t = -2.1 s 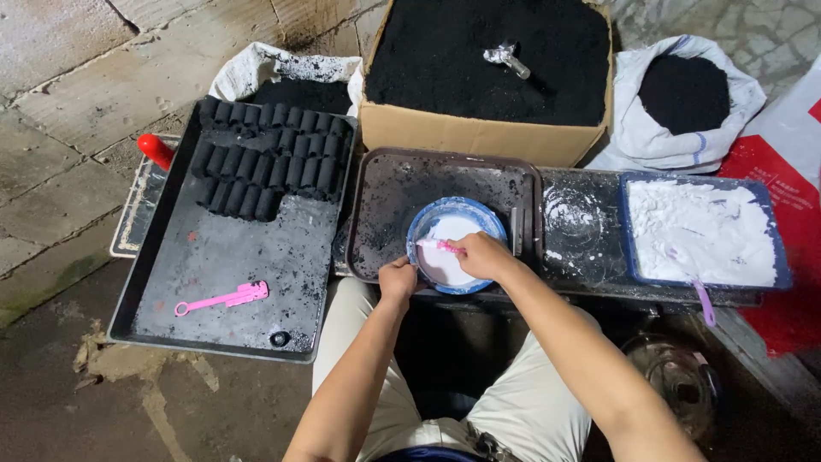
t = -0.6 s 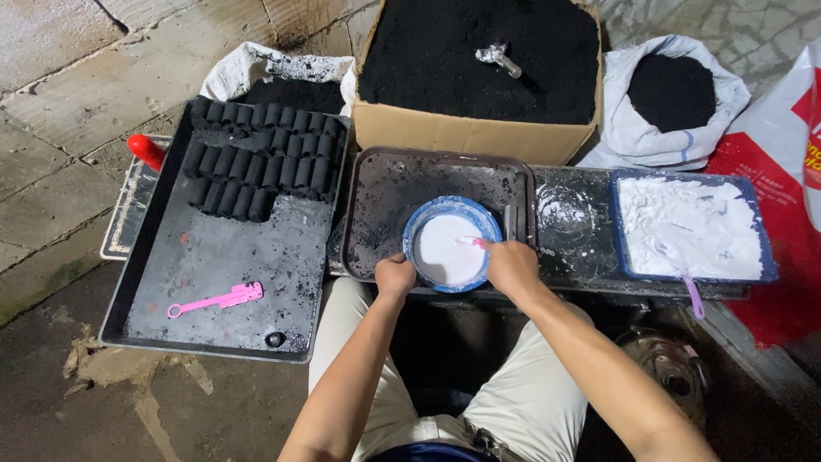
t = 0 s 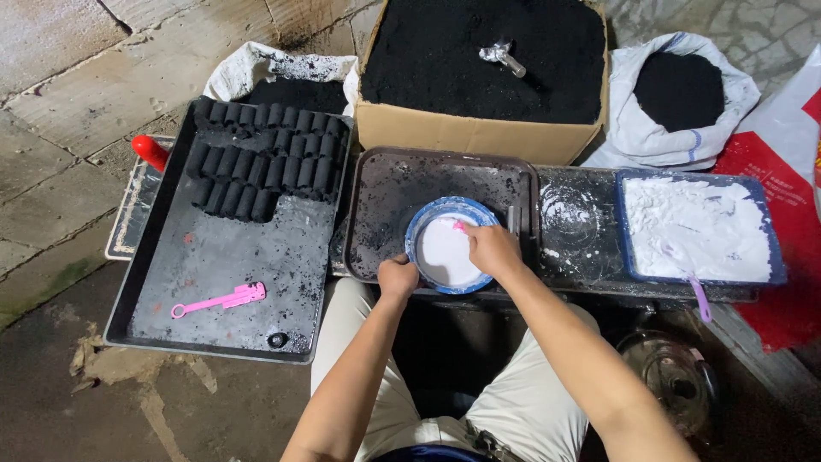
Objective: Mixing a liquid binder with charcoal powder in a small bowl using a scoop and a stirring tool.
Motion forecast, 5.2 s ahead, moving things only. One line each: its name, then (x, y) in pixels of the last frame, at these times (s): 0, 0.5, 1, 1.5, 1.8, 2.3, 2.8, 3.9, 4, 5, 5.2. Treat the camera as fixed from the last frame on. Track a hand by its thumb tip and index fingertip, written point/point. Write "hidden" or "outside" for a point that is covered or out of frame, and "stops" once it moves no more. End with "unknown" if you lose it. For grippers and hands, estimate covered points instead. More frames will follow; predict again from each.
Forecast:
pink stirring spoon: (459, 226) (447, 253) (467, 276) (479, 251) (477, 234) (461, 242) (474, 257) (460, 226) (450, 229) (478, 258) (486, 237)
right hand: (472, 241)/(460, 234) (459, 263)/(450, 260) (486, 285)/(479, 281) (496, 269)/(485, 256) (491, 251)/(482, 239) (474, 253)/(465, 246) (487, 270)/(481, 264) (466, 234)/(459, 229) (461, 241)/(454, 235) (492, 271)/(489, 269) (496, 253)/(491, 247)

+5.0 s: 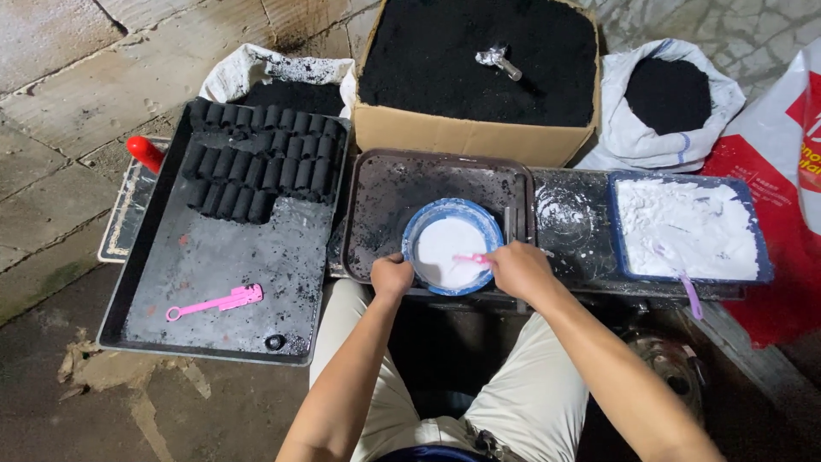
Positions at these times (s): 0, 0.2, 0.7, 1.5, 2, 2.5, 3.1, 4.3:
pink stirring spoon: (476, 259) (484, 239) (472, 222) (443, 261) (473, 258) (462, 225) (478, 243) (445, 254)
right hand: (491, 273)/(487, 271) (494, 255)/(489, 249) (482, 238)/(477, 235) (462, 270)/(455, 265) (490, 266)/(484, 265) (479, 232)/(475, 230) (493, 248)/(499, 252) (459, 259)/(459, 265)

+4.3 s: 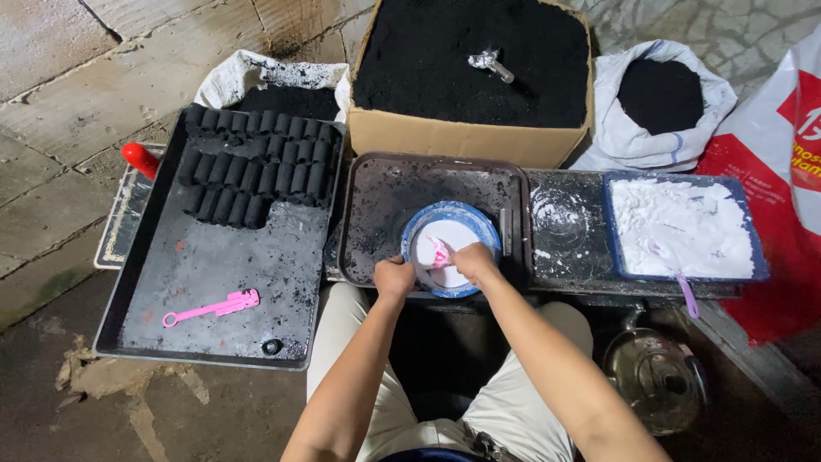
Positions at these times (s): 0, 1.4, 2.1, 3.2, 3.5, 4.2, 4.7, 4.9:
pink stirring spoon: (441, 254) (477, 239) (470, 228) (446, 261) (439, 264) (472, 239) (489, 231) (492, 226)
right hand: (455, 259)/(455, 265) (487, 252)/(483, 242) (482, 242)/(475, 236) (452, 272)/(451, 266) (453, 269)/(455, 263) (485, 250)/(485, 241) (503, 246)/(500, 233) (508, 243)/(504, 228)

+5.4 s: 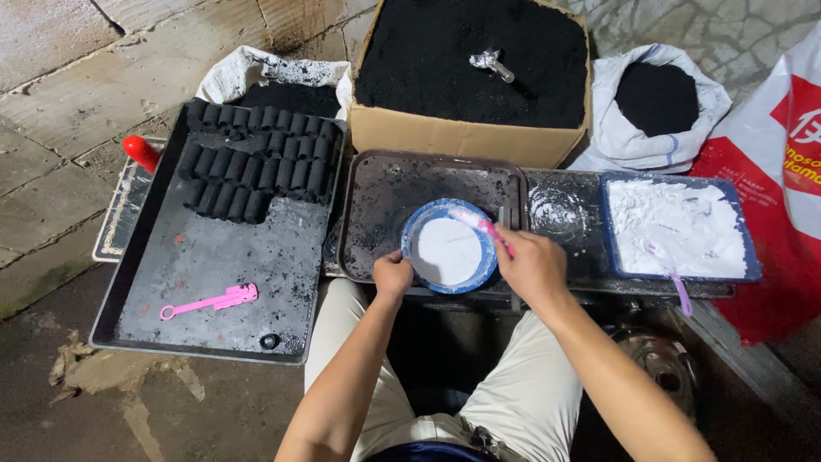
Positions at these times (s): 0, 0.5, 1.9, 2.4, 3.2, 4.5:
pink stirring spoon: (484, 226) (468, 222) (438, 261) (440, 237) (496, 223) (614, 240)
left hand: (409, 258)/(406, 252) (414, 262)/(408, 264) (415, 267)/(413, 271) (413, 268)/(411, 272) (415, 266)/(412, 272) (408, 267)/(401, 265)
right hand: (497, 245)/(493, 232) (480, 231)/(481, 234) (447, 270)/(447, 268) (454, 249)/(447, 246) (509, 236)/(508, 225) (480, 291)/(492, 288)

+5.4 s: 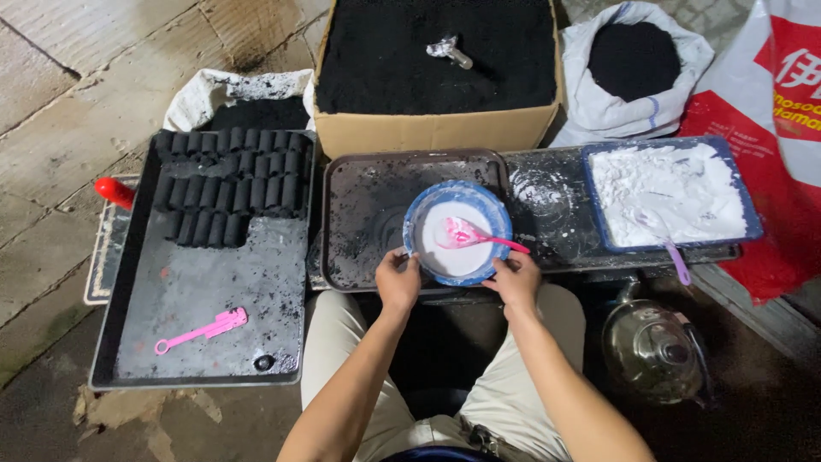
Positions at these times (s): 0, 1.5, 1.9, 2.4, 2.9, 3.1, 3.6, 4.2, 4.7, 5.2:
blue bowl: (457, 232) (548, 220) stops
metal scoop: (446, 50) (446, 50) (446, 50) (446, 50) (446, 50) (446, 50) (442, 49) (481, 27) (490, 46) (473, 44)
left hand: (414, 254)/(408, 251) (444, 252)/(446, 255) (446, 258)/(438, 271) (363, 249)/(350, 239) (400, 263)/(384, 226) (401, 263)/(384, 227) (394, 265)/(383, 229) stops
right hand: (494, 258)/(503, 254) (600, 260)/(613, 269) (504, 254)/(514, 258) (491, 225)/(498, 223) (472, 105)/(483, 100) (461, 73)/(477, 60) (448, 53)/(457, 56) (490, 37)/(491, 51) (498, 55)/(502, 74) (478, 54)/(477, 66)

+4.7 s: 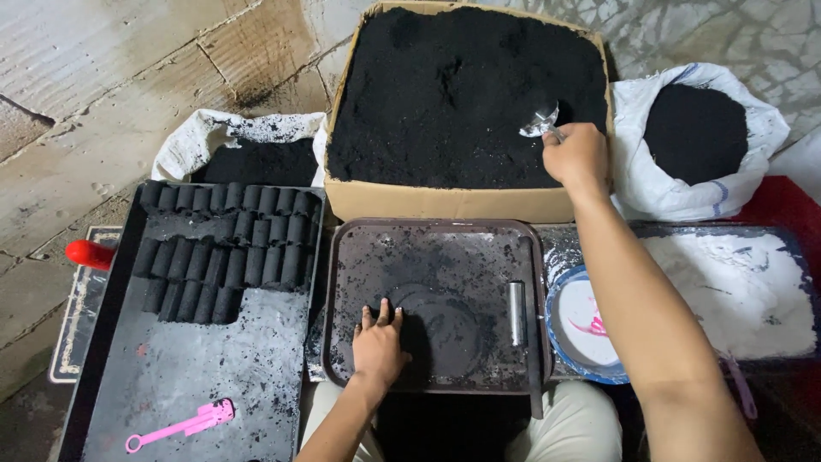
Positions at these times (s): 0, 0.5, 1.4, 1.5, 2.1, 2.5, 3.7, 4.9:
metal scoop: (541, 123) (518, 111) (537, 116) (539, 140) (479, 321) (476, 316) (579, 197) (543, 127)
right hand: (549, 134)/(552, 156) (522, 123)/(520, 136) (549, 149)/(552, 141) (548, 168)/(551, 158) (493, 342)/(495, 327) (494, 349)/(494, 330) (591, 238)/(599, 229) (547, 139)/(554, 131)

